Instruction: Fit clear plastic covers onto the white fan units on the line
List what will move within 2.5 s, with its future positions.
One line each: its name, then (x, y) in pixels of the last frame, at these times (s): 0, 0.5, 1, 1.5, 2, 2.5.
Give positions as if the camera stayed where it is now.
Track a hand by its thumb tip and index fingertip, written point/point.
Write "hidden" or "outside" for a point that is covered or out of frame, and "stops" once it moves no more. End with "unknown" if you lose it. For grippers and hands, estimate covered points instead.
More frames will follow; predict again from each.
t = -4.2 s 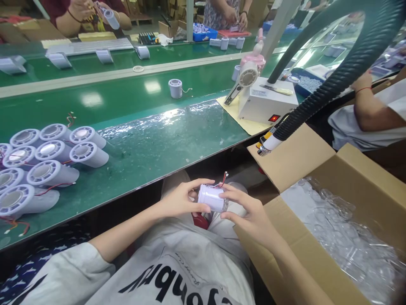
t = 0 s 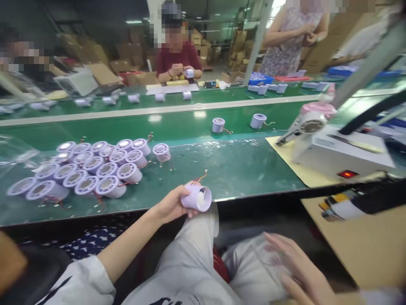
white fan unit: (197, 197) (251, 245) (262, 248) (264, 262) (266, 267) (264, 268)
clear plastic cover: (274, 258) (269, 258) (281, 262) (274, 271) (276, 274) (273, 277)
left hand: (194, 190)/(201, 192) (255, 239)/(254, 241) (255, 268)/(263, 231) (250, 285)/(269, 242) (252, 288)/(270, 246) (248, 288)/(272, 250)
right hand: (280, 268)/(268, 241) (256, 262)/(256, 260) (270, 262)/(267, 257) (271, 280)/(269, 252) (283, 270)/(271, 255) (277, 249)/(256, 270)

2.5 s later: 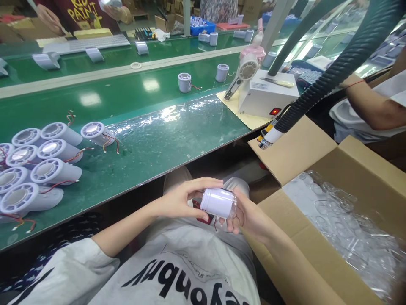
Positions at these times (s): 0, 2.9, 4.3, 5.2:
white fan unit: (217, 202) (172, 81) stops
white fan unit: (98, 133) (182, 178) (207, 194) (214, 195)
clear plastic cover: (227, 205) (173, 85) stops
clear plastic cover: hidden (240, 203) (224, 195) (229, 198)
left hand: (210, 222)/(225, 187) (169, 147)/(189, 174) (213, 214)/(215, 184) (213, 211)/(219, 178)
right hand: (229, 185)/(218, 207) (231, 206)/(218, 190) (231, 189)/(231, 205) (226, 209)/(224, 188)

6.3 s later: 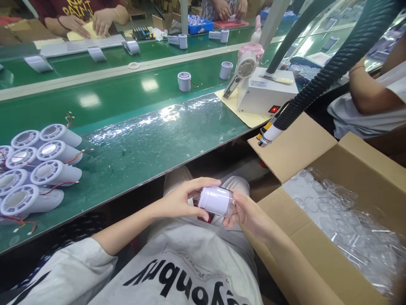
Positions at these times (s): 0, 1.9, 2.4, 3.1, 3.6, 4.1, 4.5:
white fan unit: (214, 200) (144, 81) (151, 86) stops
white fan unit: (60, 136) (60, 136) (60, 136) (194, 200) (202, 193) (204, 191) (208, 191)
clear plastic cover: (225, 202) (145, 85) (153, 90) stops
clear plastic cover: hidden hidden hidden (217, 177) (222, 194) (222, 194) (228, 191)
left hand: (210, 222)/(221, 184) (161, 72)/(148, 74) (88, 118)/(68, 119) (206, 194)/(205, 195) (211, 193)/(212, 189) (208, 211)/(213, 182) (208, 207)/(215, 179)
right hand: (231, 190)/(222, 200) (300, 163)/(299, 157) unknown

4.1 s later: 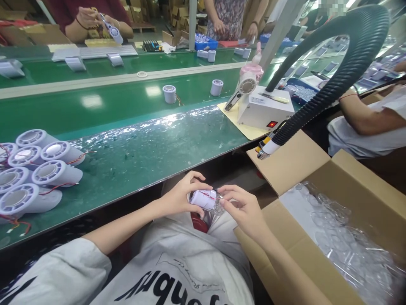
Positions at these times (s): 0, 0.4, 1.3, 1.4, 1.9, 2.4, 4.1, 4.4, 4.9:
white fan unit: (204, 199) (207, 200) (210, 205) (210, 206) (211, 209) (210, 205) (110, 81) stops
clear plastic cover: (221, 203) (227, 201) (223, 206) (222, 208) (221, 211) (220, 207) (114, 86) stops
left hand: (207, 220)/(212, 191) (207, 216)/(214, 188) (205, 226)/(218, 190) (205, 227)/(218, 190) (203, 230)/(218, 194) (207, 220)/(214, 191) (97, 114)/(82, 113) (79, 162)/(60, 150) (78, 176)/(48, 167)
right hand: (222, 199)/(220, 208) (227, 190)/(225, 188) (223, 215)/(222, 196) (223, 213)/(222, 198) (227, 198)/(214, 208) (225, 205)/(220, 201) unknown

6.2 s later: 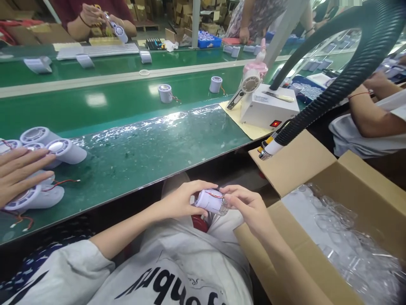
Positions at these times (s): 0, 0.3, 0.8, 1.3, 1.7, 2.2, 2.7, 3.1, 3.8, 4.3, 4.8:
white fan unit: (209, 201) (210, 199) (215, 206) (217, 210) (219, 213) (220, 210) (223, 214) (222, 217) (207, 136) (197, 83) (197, 83)
white fan unit: (67, 151) (67, 151) (67, 151) (67, 151) (67, 151) (67, 151) (67, 151) (67, 151) (67, 151) (193, 114) (224, 148)
clear plastic cover: (223, 204) (223, 202) (228, 209) (228, 213) (229, 215) (229, 213) (231, 216) (227, 221) (209, 140) (198, 87) (198, 87)
left hand: (210, 219)/(219, 188) (210, 214)/(216, 185) (213, 221)/(225, 190) (213, 227)/(226, 194) (213, 230)/(228, 195) (217, 226)/(224, 196) (216, 236)/(229, 196) (218, 231)/(228, 201) unknown
right hand: (225, 195)/(228, 209) (221, 214)/(217, 200) (226, 221)/(225, 199) (233, 212)/(228, 201) (237, 201)/(224, 214) (239, 199)/(216, 216) (230, 229)/(226, 201) (228, 231)/(218, 204) unknown

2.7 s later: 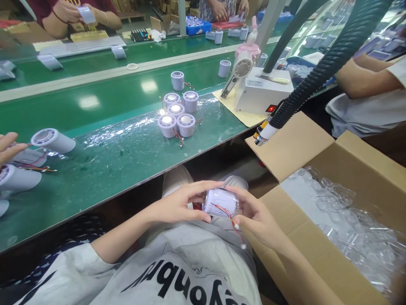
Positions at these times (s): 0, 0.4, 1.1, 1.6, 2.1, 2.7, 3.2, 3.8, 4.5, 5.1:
white fan unit: (220, 202) (220, 206) (199, 126) (184, 71) stops
white fan unit: (190, 102) (190, 102) (190, 102) (188, 103) (228, 132) (222, 207) (219, 208) (231, 201) (235, 201) (236, 203)
clear plastic cover: (228, 203) (226, 209) (202, 130) (185, 75) stops
clear plastic cover: hidden hidden hidden hidden (309, 184) (248, 201) (239, 206) (250, 203) stops

